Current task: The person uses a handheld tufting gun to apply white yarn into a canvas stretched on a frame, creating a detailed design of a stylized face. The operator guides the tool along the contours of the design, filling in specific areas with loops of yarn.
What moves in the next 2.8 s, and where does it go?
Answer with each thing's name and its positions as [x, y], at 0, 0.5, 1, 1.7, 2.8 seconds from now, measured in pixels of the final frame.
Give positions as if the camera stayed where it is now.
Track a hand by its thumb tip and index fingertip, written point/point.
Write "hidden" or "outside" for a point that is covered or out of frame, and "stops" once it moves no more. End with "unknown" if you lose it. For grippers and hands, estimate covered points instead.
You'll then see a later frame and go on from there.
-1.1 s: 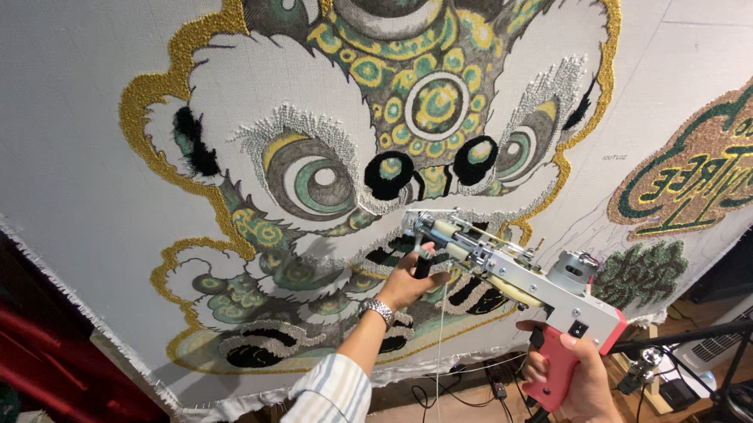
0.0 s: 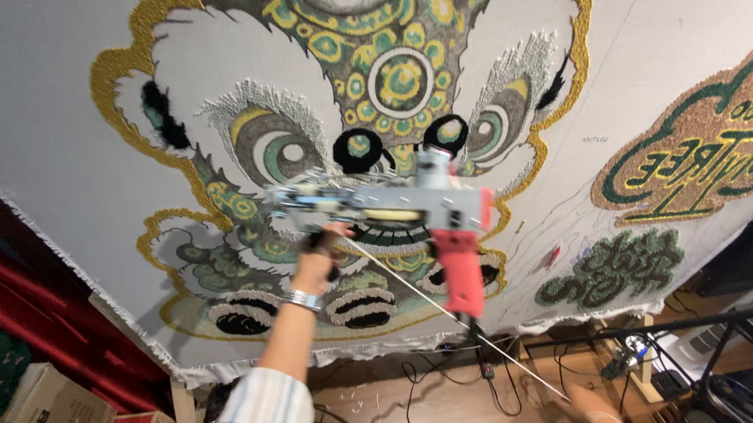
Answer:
tufting gun with pink handle: [406, 211] [373, 230] [384, 259] [368, 274] [333, 335]
white yarn strand: [459, 322] [577, 302] [563, 322] [601, 370] [554, 357]
small ball of white yarn: hidden outside [463, 367] hidden hidden
left hand: [337, 226]/[344, 230] [324, 244]/[329, 246] [331, 258]/[334, 260] [321, 274]/[320, 276] [320, 297]/[326, 296]
right hand: [546, 381]/[559, 386] [653, 186]/[620, 191] [651, 140]/[649, 171] outside [634, 276]/[652, 316]

